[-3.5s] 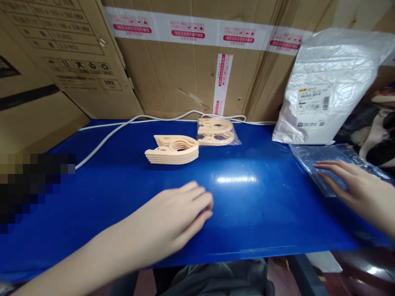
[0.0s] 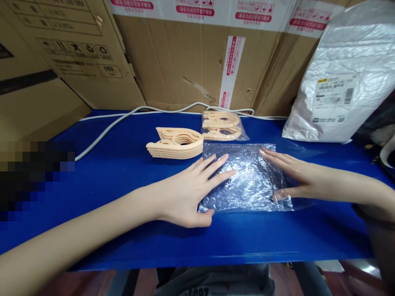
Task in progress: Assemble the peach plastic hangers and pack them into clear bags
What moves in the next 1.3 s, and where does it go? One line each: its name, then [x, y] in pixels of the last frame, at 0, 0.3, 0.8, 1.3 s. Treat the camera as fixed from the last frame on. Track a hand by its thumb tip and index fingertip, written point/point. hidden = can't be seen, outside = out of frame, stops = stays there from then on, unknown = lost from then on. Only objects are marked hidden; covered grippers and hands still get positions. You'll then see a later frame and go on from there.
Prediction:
left hand: [212, 211]/[235, 172] [226, 208]/[236, 171] [206, 159]/[202, 121] [196, 153]/[185, 130]
right hand: [275, 196]/[259, 151] [279, 196]/[265, 150] [277, 192]/[260, 162] [276, 170]/[273, 165]

